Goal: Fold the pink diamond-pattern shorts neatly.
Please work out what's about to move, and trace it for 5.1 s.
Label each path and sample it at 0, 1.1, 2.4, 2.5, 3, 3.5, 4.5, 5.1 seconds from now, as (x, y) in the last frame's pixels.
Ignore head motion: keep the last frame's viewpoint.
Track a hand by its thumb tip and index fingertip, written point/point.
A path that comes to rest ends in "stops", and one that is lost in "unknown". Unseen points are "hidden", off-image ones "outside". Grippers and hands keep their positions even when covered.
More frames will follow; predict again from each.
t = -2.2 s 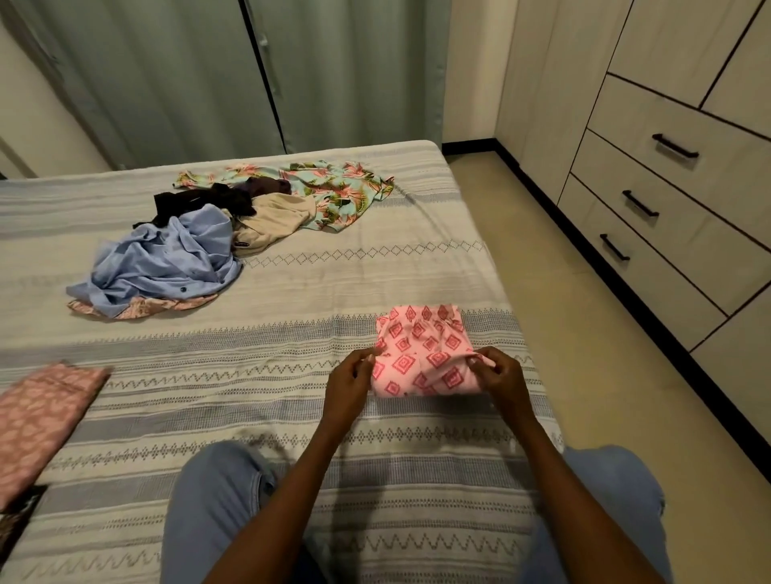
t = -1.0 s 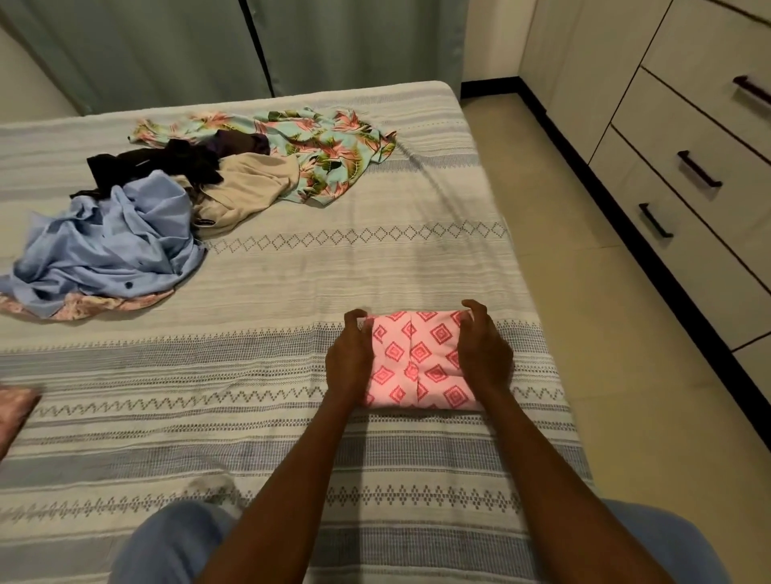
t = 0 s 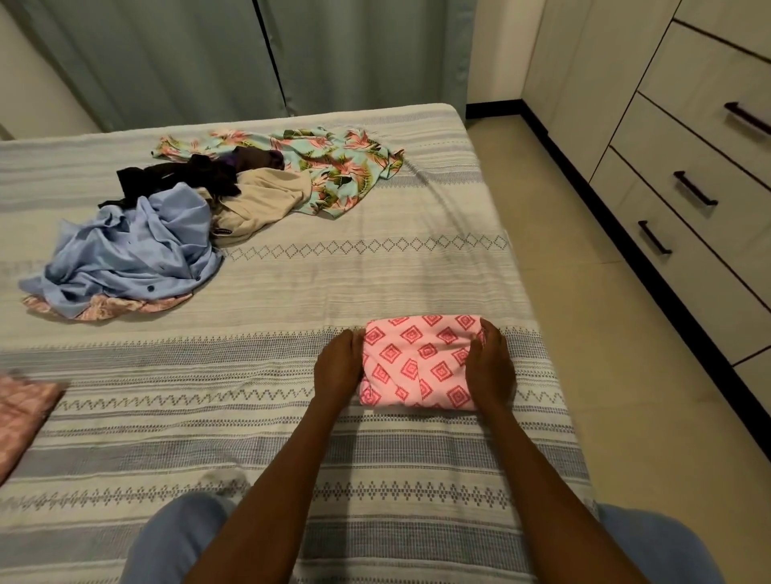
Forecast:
left hand: (360, 329)/(359, 350) (377, 391)/(373, 409) (352, 392)/(350, 398) (347, 392)/(345, 399) (406, 361)/(401, 332) (403, 370)/(395, 333) (407, 411)/(411, 379) (394, 412)/(392, 376)
right hand: (479, 337)/(484, 322) (475, 388)/(484, 378) (500, 391)/(505, 393) (500, 399)/(505, 400) (437, 363)/(446, 338) (432, 371)/(455, 332) (440, 405)/(436, 370) (467, 407)/(463, 365)

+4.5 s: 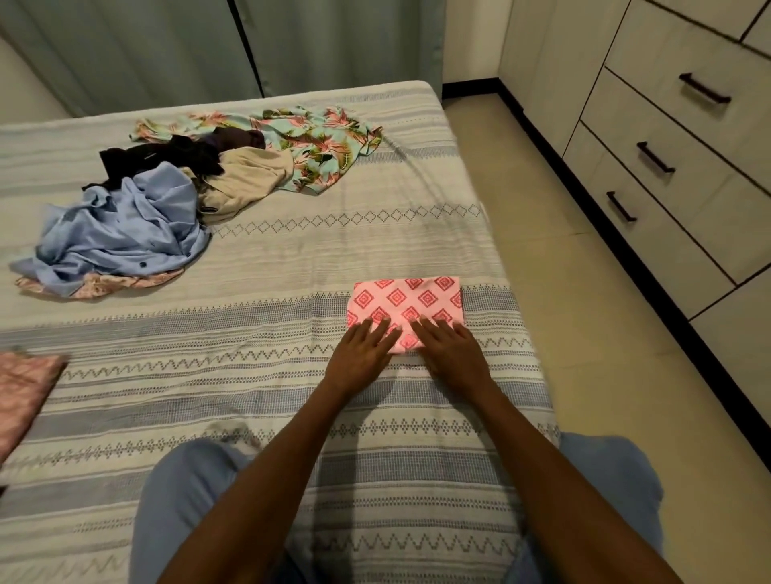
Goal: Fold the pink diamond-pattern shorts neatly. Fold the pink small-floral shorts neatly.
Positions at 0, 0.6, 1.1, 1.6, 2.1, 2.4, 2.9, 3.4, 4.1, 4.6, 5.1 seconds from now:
pink diamond-pattern shorts: (405, 312) (406, 315) (352, 322) (69, 394) outside outside outside stops
pink small-floral shorts: (99, 285) (99, 285) (99, 285) (99, 285) (99, 285) (99, 285) (99, 285) (99, 285) (96, 285) (176, 320) (268, 364)
left hand: (392, 362)/(395, 334) (380, 362)/(377, 333) (302, 328)/(302, 318) outside outside outside outside (138, 362)/(131, 340) (133, 287)/(132, 288) (237, 364)/(225, 378) (285, 410)/(297, 396)
right hand: (421, 354)/(416, 324) (445, 355)/(441, 319) (400, 308)/(392, 299) (85, 357)/(75, 349) outside outside outside (200, 310)/(207, 295) (214, 309)/(222, 278) (253, 331)/(248, 327) (346, 399)/(336, 404)

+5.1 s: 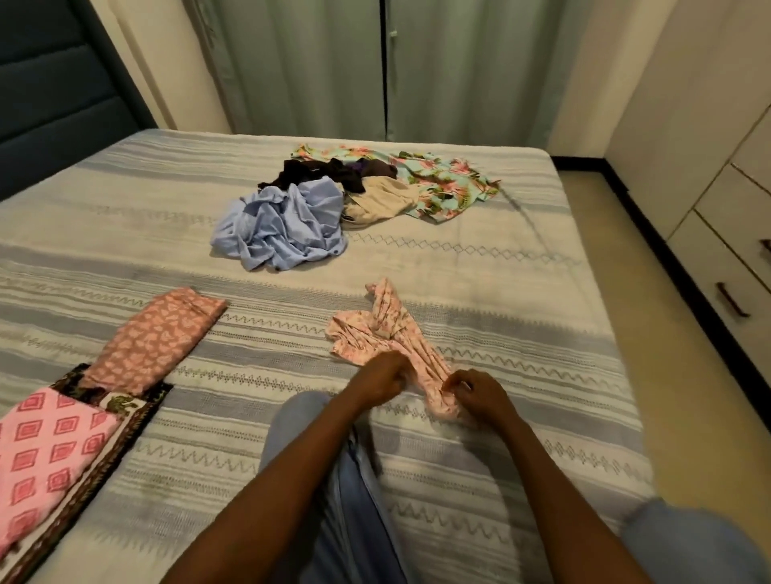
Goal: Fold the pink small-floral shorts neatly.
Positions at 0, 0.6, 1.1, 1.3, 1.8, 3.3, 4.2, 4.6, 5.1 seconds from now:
pink small-floral shorts: (393, 343) (430, 358) (441, 364) (452, 346) (477, 268) (497, 273) (507, 274) (484, 276) (508, 261)
left hand: (401, 384)/(411, 376) (426, 362)/(430, 357) (404, 371)/(411, 342) (414, 319)/(404, 315) (411, 177)/(397, 177) (481, 166)/(503, 182) (473, 182)/(456, 180) (474, 167)/(452, 147) (471, 140)/(457, 120)
right hand: (453, 390)/(443, 392) (441, 409)/(452, 375) (488, 355)/(486, 342) (504, 334)/(508, 306) (591, 203)/(572, 193) (491, 193)/(502, 163) (557, 177)/(551, 161) (560, 174)/(540, 159) (585, 130)/(571, 130)

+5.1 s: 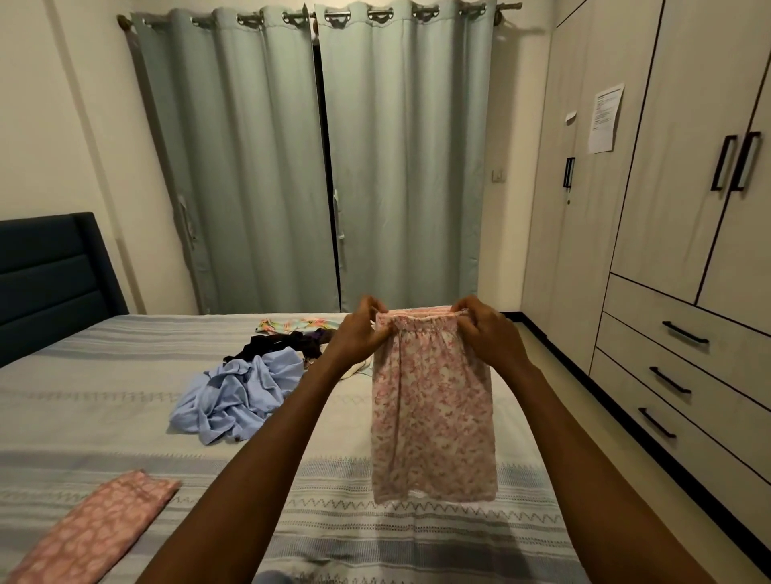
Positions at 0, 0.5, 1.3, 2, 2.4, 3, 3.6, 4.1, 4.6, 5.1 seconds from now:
pink small-floral shorts: (432, 406) (447, 427) (431, 328) (443, 490) (443, 496) (440, 482) (437, 479) (441, 477) (416, 456) (213, 493)
left hand: (394, 324)/(383, 313) (389, 351)/(394, 356) (403, 335)/(394, 342) (417, 514)/(397, 532) (408, 493)/(404, 504) (404, 442)/(401, 448) (408, 459)/(401, 450) (412, 515)/(405, 485) (364, 458)/(370, 453) (123, 503)/(136, 501)
right hand: (462, 315)/(455, 315) (458, 334)/(450, 332) (465, 326)/(455, 318) (487, 528)/(488, 522) (482, 485)/(483, 480) (471, 438)/(470, 432) (454, 458)/(468, 436) (491, 525)/(486, 496) (473, 458)/(464, 449) (268, 435)/(264, 430)

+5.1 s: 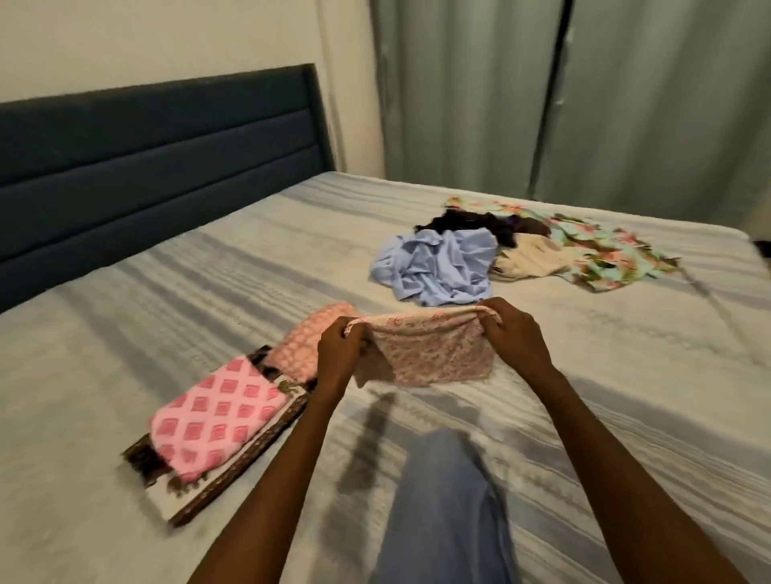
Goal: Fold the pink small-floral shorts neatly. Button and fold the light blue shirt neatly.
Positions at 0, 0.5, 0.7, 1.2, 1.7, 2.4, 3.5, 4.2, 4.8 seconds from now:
pink small-floral shorts: (423, 347) (307, 352) (300, 313) (333, 337) stops
light blue button-up shirt: (436, 265) (436, 265) (436, 265) (436, 265) (436, 265) (436, 265) (510, 347) (547, 360) (577, 336)
left hand: (359, 328)/(368, 330) (223, 336)/(234, 340) (225, 307)/(232, 304) (315, 368)/(316, 374) (350, 371)/(344, 352) (440, 344)/(423, 330) (490, 363)/(460, 348) (607, 405)/(604, 409) (580, 242)/(583, 237)
right hand: (484, 315)/(478, 308) (338, 293)/(334, 294) (334, 262)/(326, 260) (380, 339)/(372, 334) (384, 349)/(379, 345) (474, 326)/(479, 309) (592, 444)/(599, 464) (615, 407)/(590, 369) (750, 251)/(725, 248)

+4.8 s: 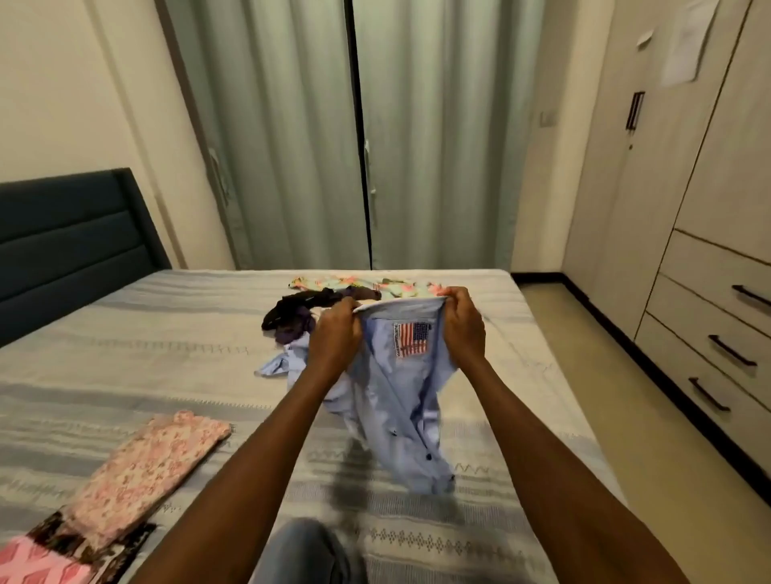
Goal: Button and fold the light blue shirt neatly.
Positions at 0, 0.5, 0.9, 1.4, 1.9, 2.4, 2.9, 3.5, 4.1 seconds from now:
light blue button-up shirt: (388, 385) (439, 289) (493, 220) (500, 213) (483, 158) (465, 350) (461, 444) (451, 449) (456, 453)
left hand: (353, 313)/(356, 308) (370, 114)/(367, 116) outside outside outside (421, 231)/(418, 242) (424, 349)/(425, 354) (437, 374)/(436, 363) (443, 381)/(437, 379)
right hand: (452, 298)/(442, 298) (502, 126)/(501, 123) outside outside outside (515, 226)/(519, 206) (485, 351)/(482, 345) (461, 374)/(460, 356) (460, 385)/(462, 379)

